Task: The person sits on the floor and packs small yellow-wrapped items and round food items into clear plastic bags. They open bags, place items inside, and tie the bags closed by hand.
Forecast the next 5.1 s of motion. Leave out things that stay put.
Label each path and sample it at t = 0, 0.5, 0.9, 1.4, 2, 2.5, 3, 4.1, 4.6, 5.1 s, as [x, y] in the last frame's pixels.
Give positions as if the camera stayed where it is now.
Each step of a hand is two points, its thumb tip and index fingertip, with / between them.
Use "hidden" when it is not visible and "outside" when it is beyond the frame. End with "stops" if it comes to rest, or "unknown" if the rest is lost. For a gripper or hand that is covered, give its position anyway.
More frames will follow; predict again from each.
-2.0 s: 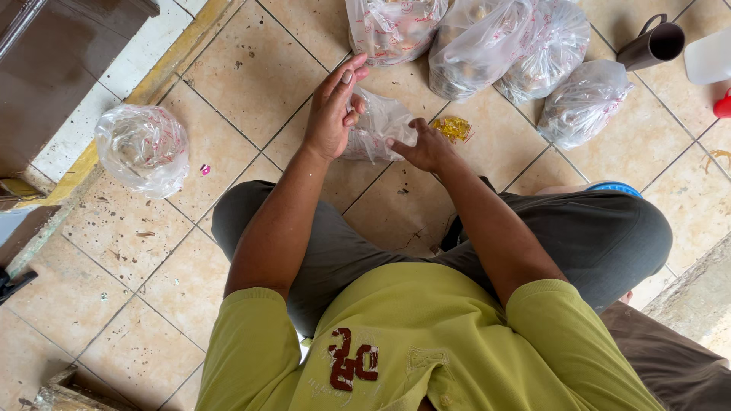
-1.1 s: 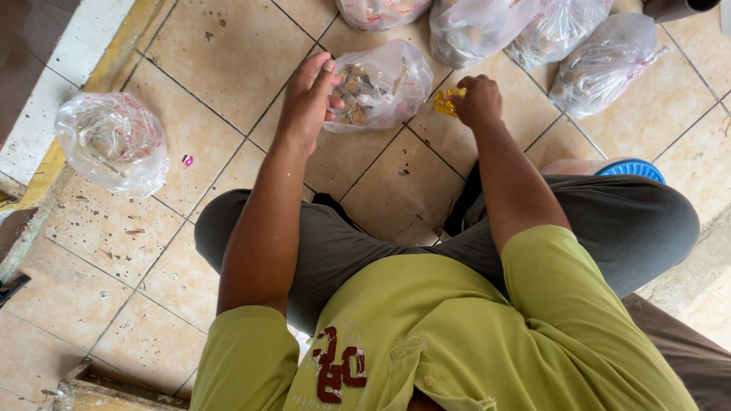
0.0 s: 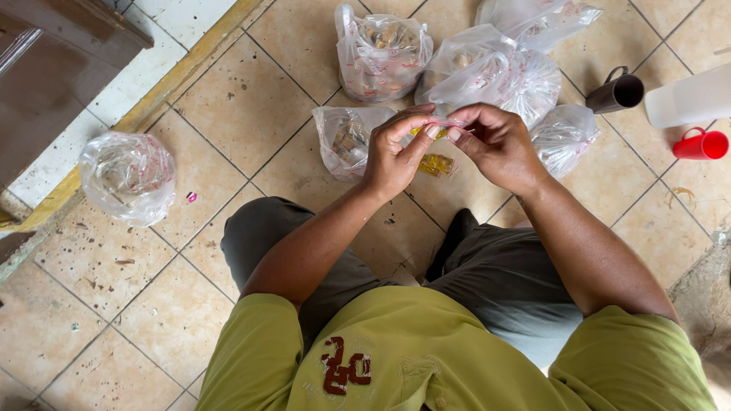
clear plastic bag of food: [348, 139] [348, 139] [348, 139] [361, 143] [355, 136] [363, 129] [356, 141] [365, 129] stops
small yellow packet: [432, 130] [427, 140] [424, 124] [442, 123] [364, 146] hidden hidden hidden [340, 145] [340, 145]
small yellow packet: hidden hidden hidden hidden hidden hidden hidden [436, 161] [426, 117] [441, 128]
left hand: [433, 129]/[436, 117] [428, 125]/[430, 123] [428, 136]/[432, 121] [334, 119]/[308, 111] [334, 120]/[341, 127] [340, 94]/[355, 108] [338, 99]/[347, 110] [348, 81]/[337, 80] [441, 129]/[444, 108] [438, 133]/[439, 135]
right hand: [452, 131]/[449, 126] [437, 134]/[433, 132] [450, 113]/[446, 112] [461, 114]/[458, 114] [372, 142]/[375, 142] [348, 139]/[342, 142] [372, 137]/[366, 126] [439, 164]/[445, 163] [458, 133]/[453, 118] [451, 137]/[453, 128]

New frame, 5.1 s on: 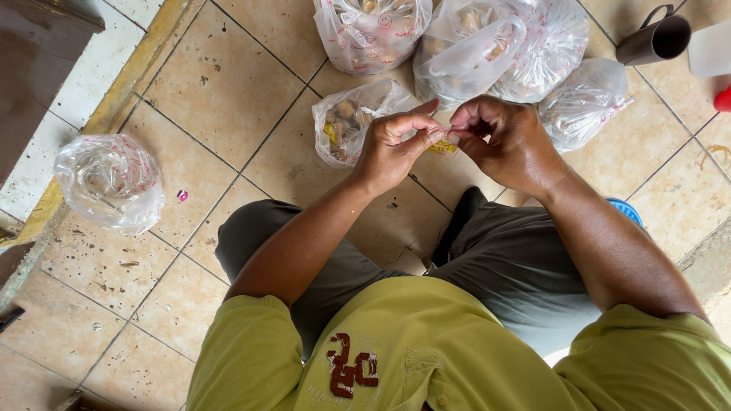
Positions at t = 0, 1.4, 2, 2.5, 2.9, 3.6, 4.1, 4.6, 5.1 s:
clear plastic bag of food: [354, 123] [354, 123] [354, 123] [354, 123] [354, 123] [354, 123] [363, 123] [362, 125] [313, 106]
clear plastic bag of food: [371, 32] [380, 16] [378, 14] [382, 15] [382, 13] [373, 15] [370, 32] stops
small yellow packet: [331, 135] [331, 135] [331, 135] [331, 135] [331, 135] [331, 135] [331, 135] [330, 120] [274, 97]
small yellow packet: [442, 142] [346, 24] hidden hidden hidden [356, 35] stops
left hand: [440, 132]/[441, 132] [329, 36]/[332, 14] [327, 13]/outside [324, 1]/outside outside outside [310, 96]/[299, 61] [266, 69]/[273, 55] [234, 80]/[209, 58]
right hand: [455, 139]/[457, 127] [359, 11]/[361, 14] [349, 44]/[349, 36] [351, 48]/[342, 43] [355, 45]/[351, 40] [436, 35]/[429, 16] [597, 72]/[616, 44] [662, 69]/[674, 56] unknown

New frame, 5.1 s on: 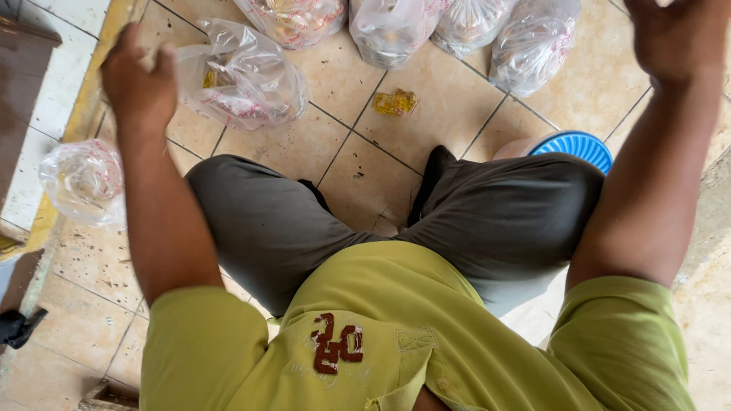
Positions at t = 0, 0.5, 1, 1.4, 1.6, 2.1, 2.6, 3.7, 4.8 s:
clear plastic bag of food: [392, 29] [392, 29] [392, 29] [392, 29] [392, 29] outside [349, 56] [324, 44] [324, 44]
small yellow packet: hidden hidden hidden hidden hidden hidden hidden [440, 38] [351, 82]
left hand: [164, 66]/[138, 48] [276, 241]/[270, 243] [252, 178]/[247, 183] [260, 192]/[259, 201] [290, 277]/[288, 288] [259, 97]/[270, 95] [313, 52]/[325, 51] [337, 70]/[323, 54] [349, 73]/[346, 67]

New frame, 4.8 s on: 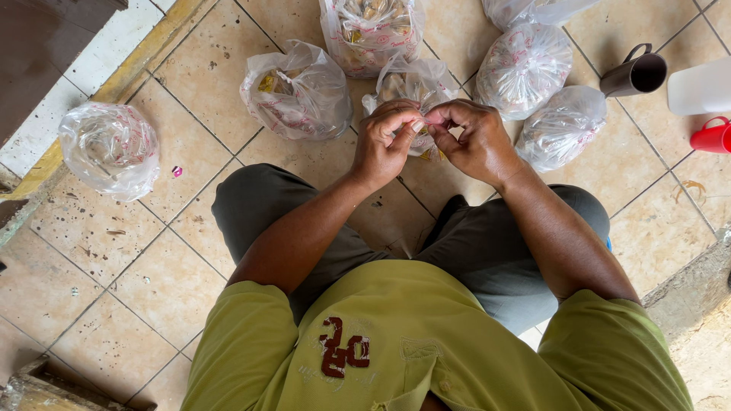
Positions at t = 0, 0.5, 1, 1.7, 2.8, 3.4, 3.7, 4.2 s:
clear plastic bag of food: [413, 91] [410, 104] [405, 104] [411, 93] [407, 101] [409, 94] [411, 95] [386, 97]
left hand: [420, 121]/[420, 115] [390, 135]/[363, 121] [457, 158]/[443, 139] [393, 115]/[394, 118] [359, 95]/[363, 101] [350, 92]/[351, 98] [374, 109]/[376, 111] [412, 103]/[403, 100]
right hand: [434, 130]/[432, 119] [425, 118]/[431, 114] [409, 108]/[411, 115] [444, 78]/[451, 62] [543, 71]/[547, 70] [431, 159]/[423, 152] [463, 110]/[474, 89] [412, 111]/[410, 78]

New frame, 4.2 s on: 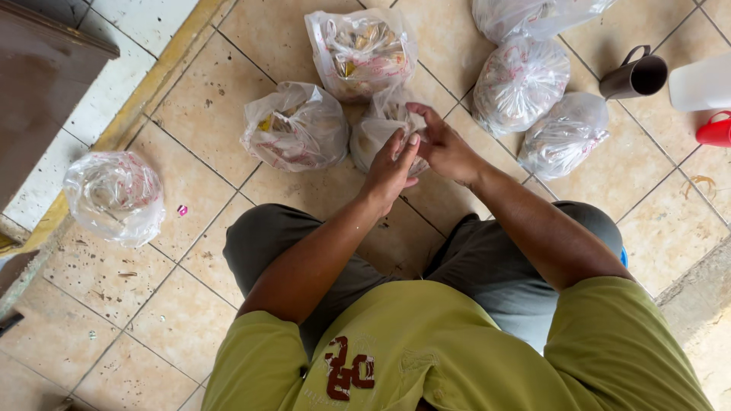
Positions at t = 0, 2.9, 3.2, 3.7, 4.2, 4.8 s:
clear plastic bag with a little food: [531, 16] [432, 100] [408, 160] [427, 169] [421, 161] [422, 156]
left hand: [413, 136]/[403, 128] [416, 137]/[422, 131] [380, 151]/[388, 151] [393, 166]/[378, 146] [395, 163]/[395, 160] [388, 161]/[391, 157]
right hand: [413, 142]/[408, 108] [444, 128]/[437, 114] [402, 176]/[387, 170] [493, 111]/[491, 102] [484, 165]/[491, 158] [486, 177]/[494, 171]

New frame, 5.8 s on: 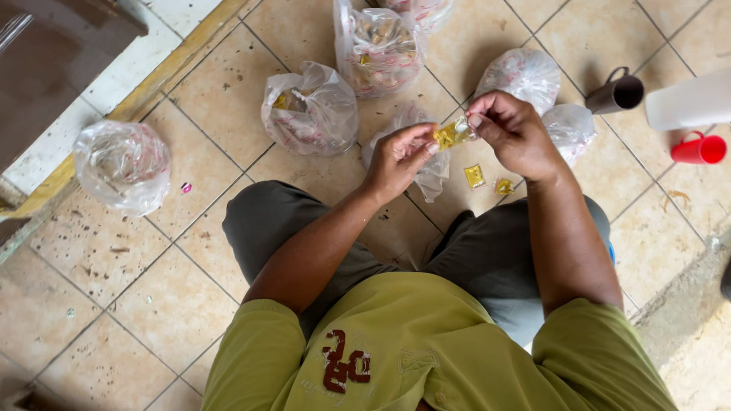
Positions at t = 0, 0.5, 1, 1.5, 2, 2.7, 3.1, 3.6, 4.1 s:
clear plastic bag with a little food: [413, 148] [413, 148] [413, 148] [413, 148] [413, 148] [413, 148] [415, 146] [419, 143] [427, 134]
small yellow packet: [452, 134] [457, 141] [452, 138] [439, 128] [437, 135] [440, 123] [459, 144] [452, 113] [407, 153]
left hand: [434, 147]/[434, 125] [439, 148]/[438, 143] [431, 149]/[430, 146] [430, 138]/[431, 118] [429, 133]/[427, 127] [426, 132]/[415, 112] [396, 174]/[397, 143] [386, 171]/[381, 169] [397, 141]/[387, 132]
right hand: [471, 124]/[468, 117] [464, 132]/[461, 130] [460, 128]/[457, 126] [447, 138]/[451, 123] [447, 136]/[450, 126] [460, 118]/[466, 120] [471, 138]/[471, 138] [451, 121]/[455, 119] [414, 144]/[418, 148]

